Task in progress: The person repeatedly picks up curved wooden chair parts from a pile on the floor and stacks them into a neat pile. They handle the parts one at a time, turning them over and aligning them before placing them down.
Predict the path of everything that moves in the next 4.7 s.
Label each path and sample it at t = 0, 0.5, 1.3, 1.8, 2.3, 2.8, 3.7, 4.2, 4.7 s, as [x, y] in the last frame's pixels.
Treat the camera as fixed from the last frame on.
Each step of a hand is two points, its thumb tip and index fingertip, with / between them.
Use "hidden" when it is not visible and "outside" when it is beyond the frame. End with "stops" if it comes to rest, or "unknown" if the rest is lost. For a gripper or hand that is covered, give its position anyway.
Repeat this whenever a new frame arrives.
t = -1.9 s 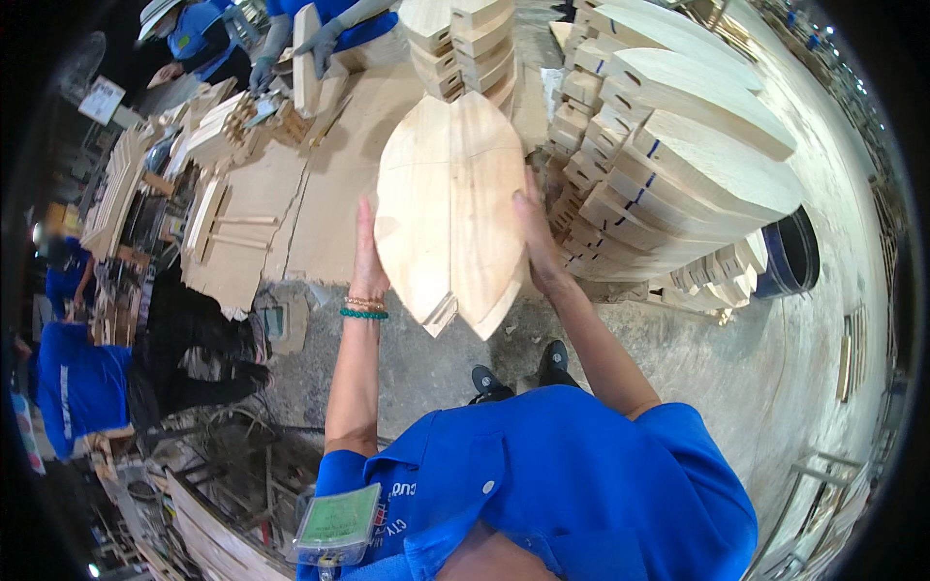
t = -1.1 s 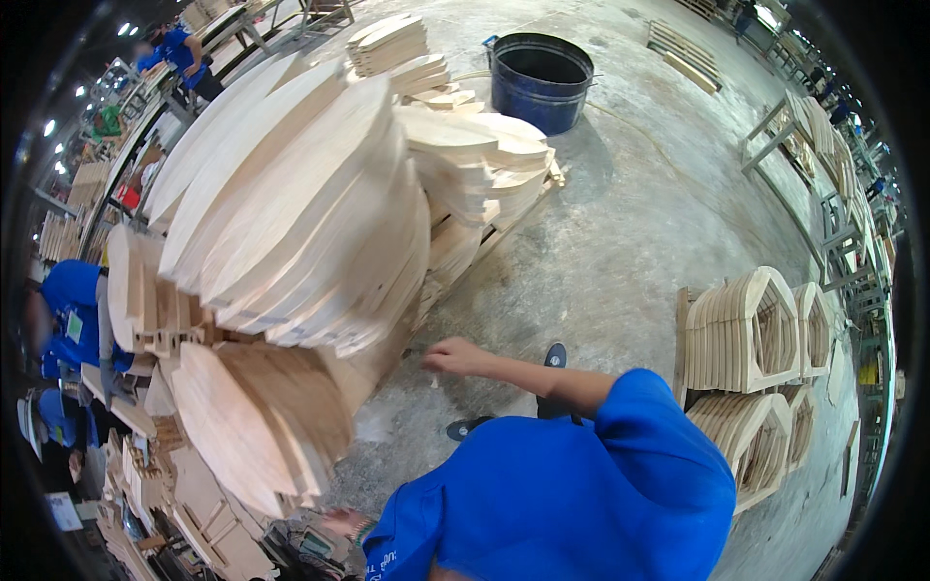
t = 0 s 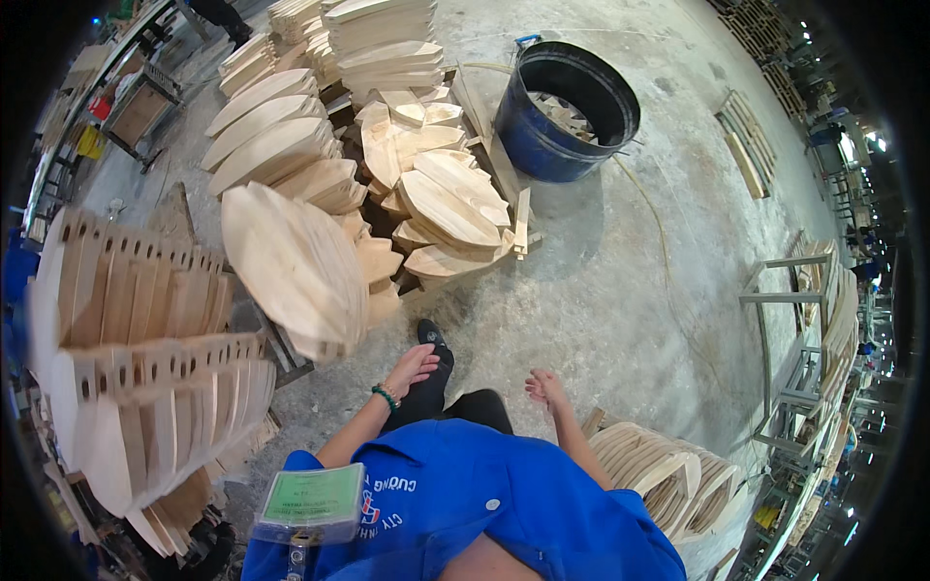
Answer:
small bundle of curved wooden parts: [446, 211] [446, 211] [444, 210] [426, 308] [449, 505] outside outside [126, 528] [113, 531]
small bundle of curved wooden parts: [465, 184] [465, 184] [462, 185] [502, 186] [454, 322] [280, 555] [130, 513] [131, 521] [123, 521]
left hand: [430, 345]/[434, 348] [446, 243]/[444, 252] [451, 206]/[447, 218] [440, 314]/[414, 320] [450, 507]/[457, 509] outside outside [117, 521]/[116, 503] [113, 532]/[105, 509]
right hand: [532, 367]/[528, 370] [501, 208]/[509, 206] [477, 185]/[481, 188] [537, 195]/[517, 162] [473, 308]/[445, 291] [286, 546]/[248, 516] [137, 526]/[120, 477] [137, 529]/[131, 487] [133, 524]/[121, 494]

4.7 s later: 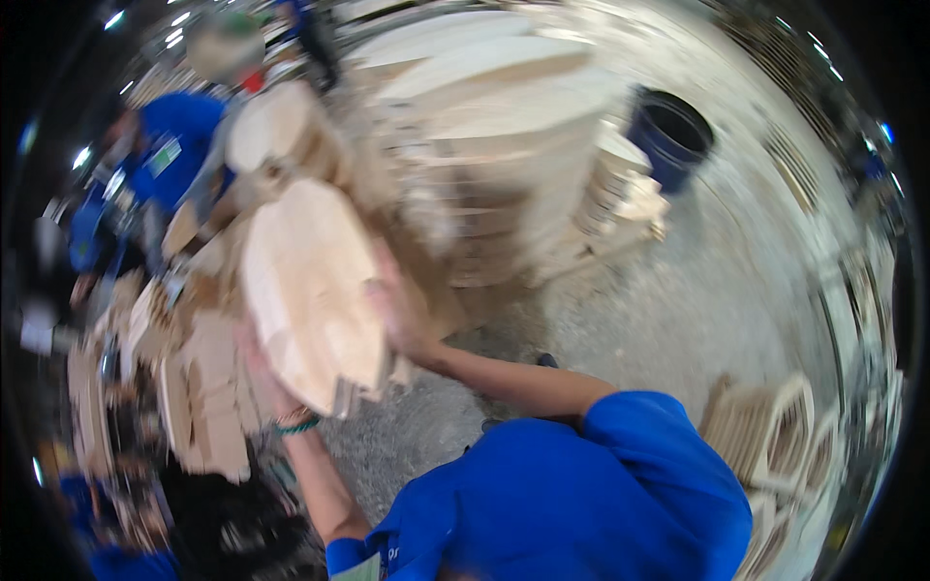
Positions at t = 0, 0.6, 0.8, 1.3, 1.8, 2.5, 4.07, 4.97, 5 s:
small bundle of curved wooden parts: [285, 305] [308, 286] [308, 286] [308, 286] hidden hidden hidden hidden hidden
left hand: [251, 336]/[257, 307] [398, 442]/[404, 443] [496, 423]/[499, 427] [589, 337]/[584, 340] [625, 281]/[624, 289] [699, 229]/[696, 237] [716, 234]/[711, 246] [768, 225]/[764, 233] [769, 224]/[765, 232]
right hand: [370, 287]/[379, 244] [604, 334]/[602, 337] [690, 425]/[695, 425] [709, 381]/[703, 383] [755, 358]/[748, 361] [807, 287]/[806, 291] [734, 181]/[732, 185] [711, 178]/[709, 180] [711, 178]/[709, 179]

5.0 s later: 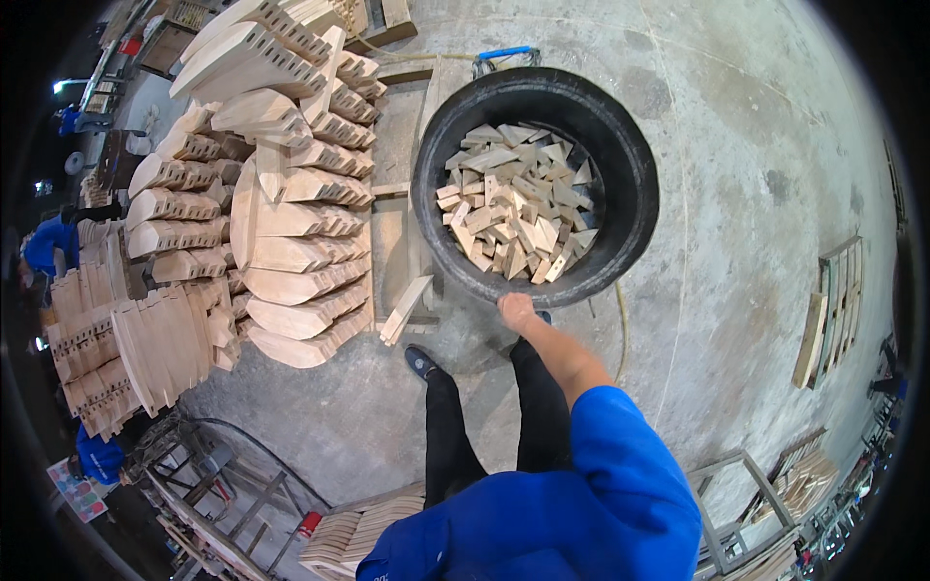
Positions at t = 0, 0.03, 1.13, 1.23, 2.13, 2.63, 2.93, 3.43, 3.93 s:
dark blue tub of wood scraps: [533, 189] [539, 192] [563, 189] [565, 186] [649, 218] [645, 214] [634, 224] stops
left hand: [416, 498]/[415, 492] [418, 499]/[416, 493] [451, 347]/[438, 335] [473, 291]/[452, 286] [699, 379]/[703, 360] [443, 437]/[434, 429] [410, 460]/[416, 457] [365, 399]/[373, 395] [273, 241]/[249, 243]
right hand: [510, 315]/[509, 312] [508, 316]/[508, 313] [541, 308]/[547, 309] [540, 306]/[547, 305] [719, 334]/[710, 317] [628, 365]/[627, 343] [545, 332]/[547, 313] [383, 164]/[400, 173] [385, 213]/[392, 217]

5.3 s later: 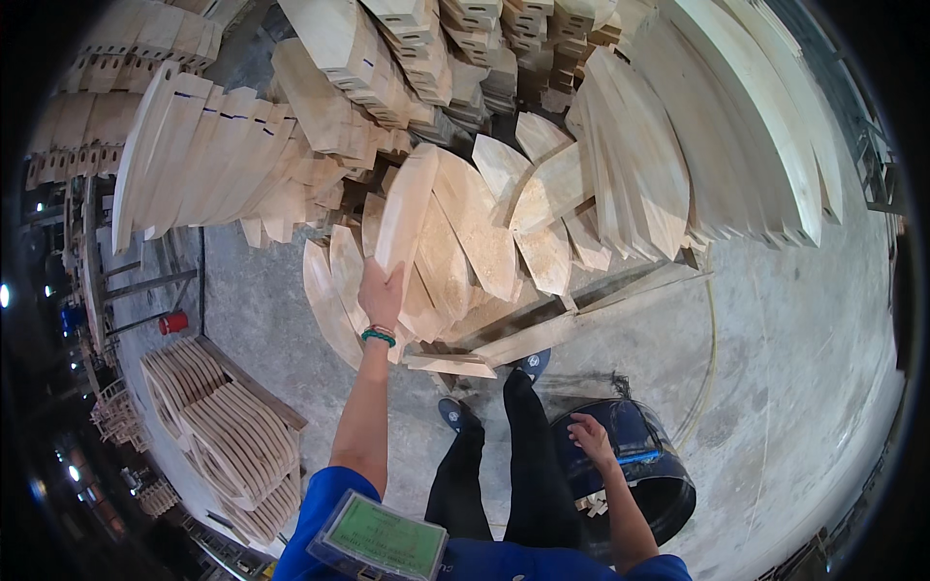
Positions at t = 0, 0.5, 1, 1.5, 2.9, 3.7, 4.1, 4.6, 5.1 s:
curved wooden chair part: [404, 218] [385, 270] [384, 268] [384, 268] [384, 268] [384, 268] [384, 268] [392, 270] [402, 270]
curved wooden part with blue mark: [647, 148] [647, 148] [644, 151] [626, 201] [420, 233] [416, 236] [424, 252] stops
curved wooden chair part: [628, 155] [628, 155] [624, 152] [594, 198] [446, 223] stops
curved wooden part with blue mark: [613, 161] [613, 161] [612, 155] hidden [469, 213] stops
curved wooden part with blue mark: [600, 167] [600, 167] [601, 158] hidden [485, 200] [480, 209] stops
left hand: [399, 265]/[379, 261] [367, 290]/[338, 273] [632, 221]/[597, 200] [612, 267]/[592, 236] [452, 256]/[429, 243] [439, 281]/[411, 265] [444, 332]/[426, 322] [422, 331]/[429, 326] [424, 346]/[427, 347]
right hand: [573, 423]/[572, 414] [668, 298]/[667, 287] [661, 223]/[652, 217] [658, 243]/[641, 231] [502, 252]/[534, 223] [504, 321]/[518, 296] [482, 330]/[494, 302] [444, 348]/[451, 329] [457, 352]/[462, 334]

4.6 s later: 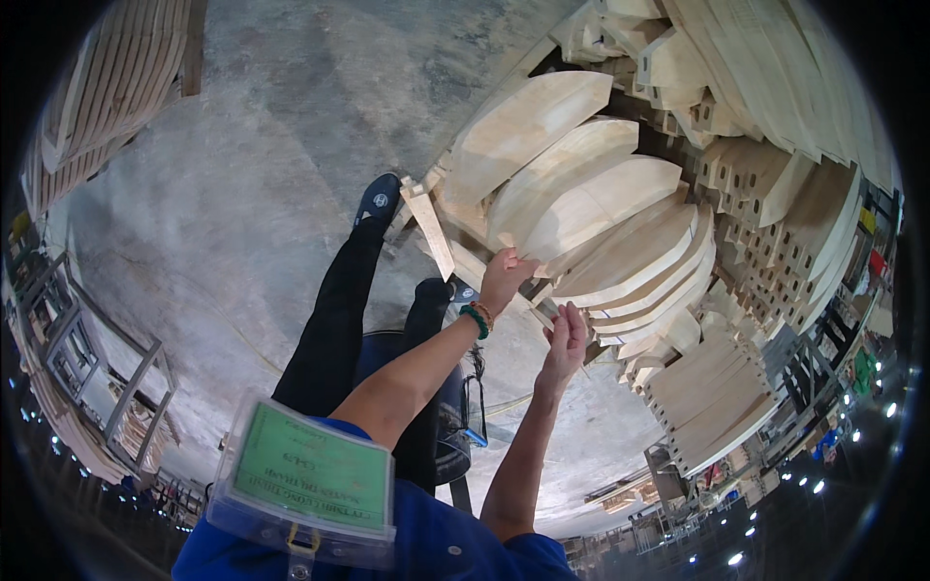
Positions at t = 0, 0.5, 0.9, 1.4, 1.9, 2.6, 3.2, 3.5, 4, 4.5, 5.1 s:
curved wooden chair part: [599, 208] [595, 213] [584, 204] [583, 198] [583, 198] [607, 181] [610, 138] [610, 137] [636, 158] stops
curved wooden part with blue mark: [632, 254] [632, 254] [632, 254] [646, 247] [647, 257] [587, 292] [597, 204] stops
curved wooden chair part: [657, 269] [657, 269] [657, 269] [657, 269] [657, 269] [657, 269] [657, 269] [669, 256] [653, 248] [654, 250] [593, 215]
left hand: [539, 260]/[534, 251] [528, 273]/[512, 263] [518, 268]/[507, 257] [619, 283]/[629, 245] [600, 300]/[612, 261] [563, 224]/[588, 156] [543, 179]/[549, 99] [529, 190]/[547, 103] [536, 196]/[556, 111] [537, 200]/[558, 112] [586, 187]/[564, 154]
right hand: [563, 318]/[571, 303] [556, 323]/[565, 310] [563, 334]/[572, 322] [551, 351]/[560, 340] [586, 341]/[593, 327] [579, 313]/[599, 302] [626, 289]/[657, 303] [647, 273]/[682, 282] [639, 270]/[668, 259] [641, 278]/[664, 265] [672, 286]/[704, 297]

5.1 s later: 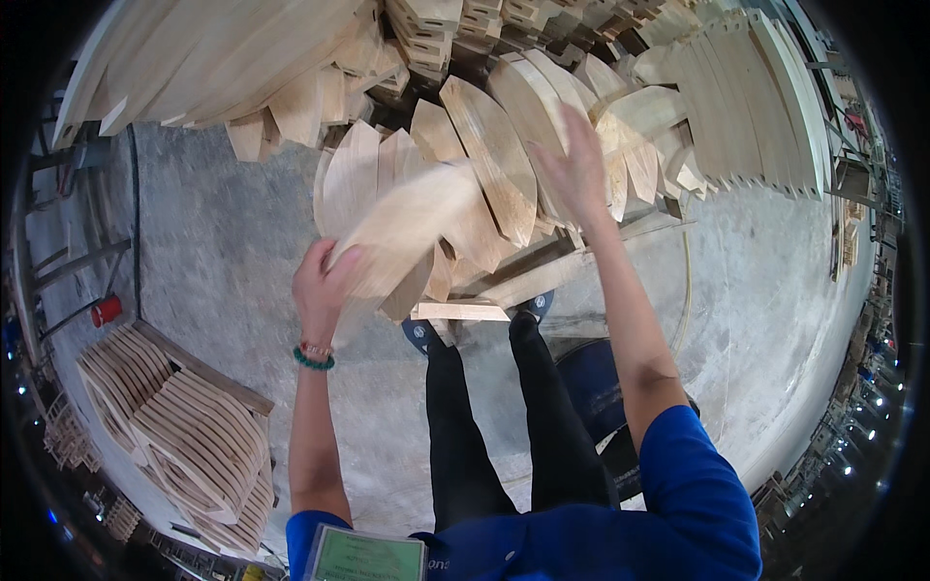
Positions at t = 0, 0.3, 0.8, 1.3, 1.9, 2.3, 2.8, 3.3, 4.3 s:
curved wooden chair part: [403, 232] [337, 228] [352, 223] [354, 212] [354, 212] [353, 211] [363, 181] hidden hidden
curved wooden part with blue mark: [533, 128] [548, 124] [532, 137] [493, 160] [416, 224] stops
curved wooden part with blue mark: [570, 105] [569, 115] [554, 129] [541, 142] [541, 142] [524, 142] [495, 199] [344, 228] [363, 216]
curved wooden chair part: [642, 113] [642, 113] [642, 113] [642, 113] [642, 113] [642, 113] [642, 113] [638, 105] [580, 131]
left hand: [357, 249]/[344, 245] [331, 249]/[299, 245] [356, 246]/[331, 241] [357, 245]/[325, 243] [361, 232]/[330, 232] [362, 232]/[329, 236] [427, 230]/[371, 188] [319, 262]/[297, 257] [355, 243]/[330, 242]
right hand: [531, 142]/[559, 99] [551, 137]/[572, 91] [542, 182]/[551, 137] [525, 194]/[510, 159] [547, 152]/[583, 113] [543, 166]/[551, 124] [513, 207]/[480, 180] [581, 111]/[646, 112] [575, 194]/[608, 167]

